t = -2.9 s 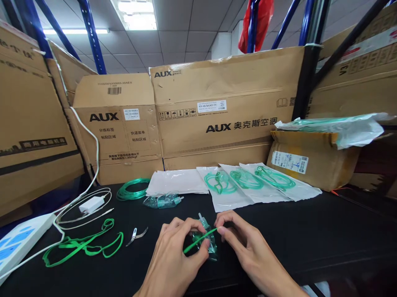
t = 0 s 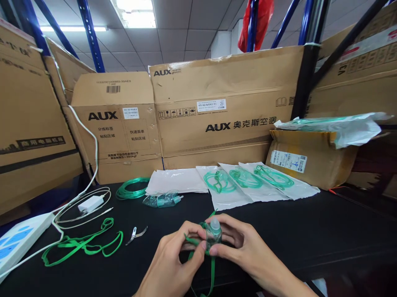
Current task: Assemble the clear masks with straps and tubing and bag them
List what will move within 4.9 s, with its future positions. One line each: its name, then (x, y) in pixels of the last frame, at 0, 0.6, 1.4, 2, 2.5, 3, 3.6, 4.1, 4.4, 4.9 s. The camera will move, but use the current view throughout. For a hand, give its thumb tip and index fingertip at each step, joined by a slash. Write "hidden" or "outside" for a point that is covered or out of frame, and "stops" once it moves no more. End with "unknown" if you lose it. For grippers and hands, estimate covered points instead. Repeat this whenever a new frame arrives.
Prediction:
clear oxygen mask: (213, 233) (217, 230) (234, 217) (225, 232) (225, 231) (224, 231) stops
green elastic strap: (197, 243) (195, 238) (192, 221) (186, 232) (186, 236) (192, 245) (192, 240) (186, 231) (185, 226) (184, 229)
left hand: (204, 243)/(208, 242) (194, 230)/(192, 225) (162, 214)/(163, 216) (154, 221)/(157, 218) (152, 238)/(153, 254) (170, 254)/(173, 243) (170, 240)/(175, 233) (158, 224)/(162, 224) (155, 214)/(156, 211) (155, 217)/(158, 212)
right hand: (205, 252)/(205, 228) (207, 243)/(204, 223) (227, 227)/(223, 207) (219, 244)/(212, 224) (220, 240)/(212, 223) (220, 241)/(211, 224) (219, 241)/(211, 224) (219, 243)/(211, 225) (219, 244)/(211, 226) (219, 246)/(211, 228)

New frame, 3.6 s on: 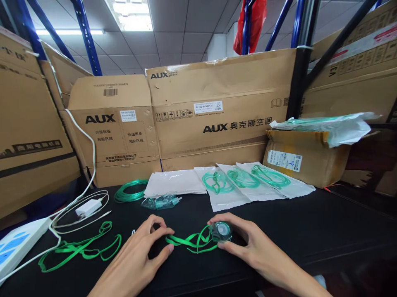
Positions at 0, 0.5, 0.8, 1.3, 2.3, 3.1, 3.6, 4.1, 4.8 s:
clear oxygen mask: (221, 232) (221, 232) (219, 233) (220, 234) (221, 235) (220, 236) (218, 232) (228, 215) (215, 237)
green elastic strap: (190, 241) (184, 232) (183, 227) (182, 231) (181, 236) (189, 243) (192, 242) (196, 237) (184, 244)
left hand: (168, 241)/(174, 235) (156, 226)/(160, 226) (153, 217)/(154, 213) (152, 219)/(156, 214) (150, 225)/(153, 237) (155, 232)/(157, 224) (178, 254)/(185, 250) (175, 247)/(178, 249) (160, 231)/(160, 234)
right hand: (216, 241)/(208, 225) (217, 243)/(209, 225) (217, 244)/(209, 227) (216, 246)/(208, 228) (217, 248)/(208, 229) (216, 248)/(207, 221) (214, 241)/(208, 219) (222, 220)/(220, 204) (215, 246)/(207, 217)

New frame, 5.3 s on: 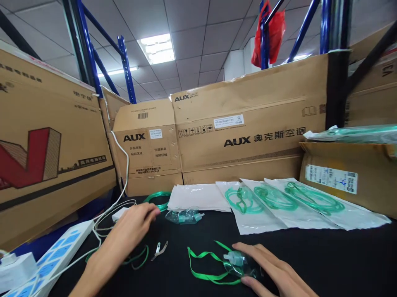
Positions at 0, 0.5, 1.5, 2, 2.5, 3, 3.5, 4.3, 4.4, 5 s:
clear oxygen mask: (242, 267) (239, 267) (241, 269) (241, 268) (242, 268) (258, 262) (275, 256) (275, 256) (275, 256) (259, 252)
green elastic strap: (207, 267) (206, 265) (206, 265) (206, 265) (206, 265) (227, 263) (250, 260) (250, 260) (250, 260) (248, 278)
coiled green tubing: (158, 200) (160, 201) (157, 196) (146, 185) (144, 161) (230, 276) (226, 275) (213, 266) (213, 266) (218, 263)
left hand: (158, 210)/(159, 217) (159, 209)/(159, 205) (158, 197)/(157, 195) (152, 184)/(149, 183) (142, 153)/(145, 157) outside/(225, 287) (206, 289)/(216, 291) (215, 284)/(219, 288) (214, 292)/(219, 287) (216, 261)/(219, 268)

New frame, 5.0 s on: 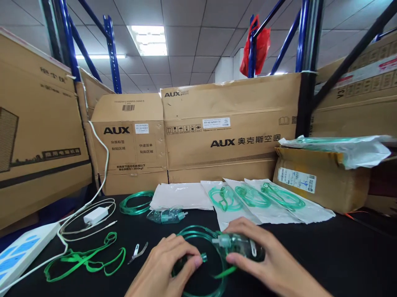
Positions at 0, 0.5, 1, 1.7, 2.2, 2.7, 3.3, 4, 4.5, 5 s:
clear oxygen mask: (238, 247) (231, 266) (232, 270) (231, 273) (227, 267) (229, 277) (231, 277) (232, 277) (233, 274) (232, 277)
green elastic strap: (226, 271) (238, 243) (236, 242) (238, 246) outside (241, 245) (240, 248) outside outside outside
left hand: (196, 258)/(199, 265) (194, 260)/(203, 264) (200, 268)/(202, 269) (197, 274)/(206, 272) (201, 273)/(208, 272) (204, 277)/(209, 281) (201, 276)/(212, 280) (202, 275)/(211, 278) (204, 275)/(211, 268) (205, 277)/(212, 273)
right hand: (227, 252)/(224, 236) (219, 280)/(213, 259) (220, 277)/(213, 254) (217, 278)/(211, 267) (218, 278)/(212, 254) (218, 294)/(211, 264) (215, 282)/(212, 270) (218, 282)/(214, 275) (218, 274)/(216, 272) (219, 282)/(214, 272)

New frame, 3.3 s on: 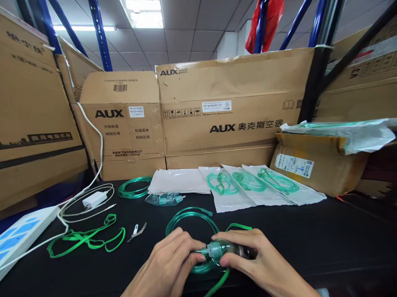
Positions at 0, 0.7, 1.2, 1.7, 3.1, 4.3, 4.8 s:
green elastic strap: (236, 227) (221, 285) (216, 282) (219, 287) (215, 287) (212, 279) (214, 286)
left hand: (198, 252)/(208, 254) (199, 251)/(207, 252) (201, 251)/(208, 244) (201, 252)/(208, 248) (197, 250)/(207, 251) (199, 253)/(206, 243) (200, 254)/(206, 249)

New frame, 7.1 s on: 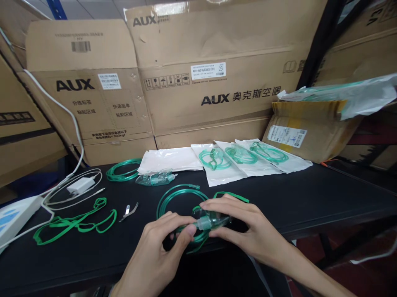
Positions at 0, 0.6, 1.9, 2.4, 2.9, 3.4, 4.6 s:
clear oxygen mask: (212, 220) (212, 223) (218, 220) (223, 226) (222, 229) (216, 225) (213, 224)
green elastic strap: (228, 195) (223, 191) (211, 249) (212, 262) (211, 264) (207, 253) (219, 191)
left hand: (192, 226)/(198, 228) (194, 227)/(199, 237) (194, 224)/(200, 219) (194, 229)/(202, 232) (191, 231)/(201, 235) (190, 226)/(198, 231) (194, 227)/(201, 236)
right hand: (208, 235)/(201, 210) (209, 239)/(202, 213) (207, 229)/(208, 218) (208, 235)/(216, 230) (208, 243)/(211, 231) (206, 242)/(205, 224) (211, 239)/(207, 220)

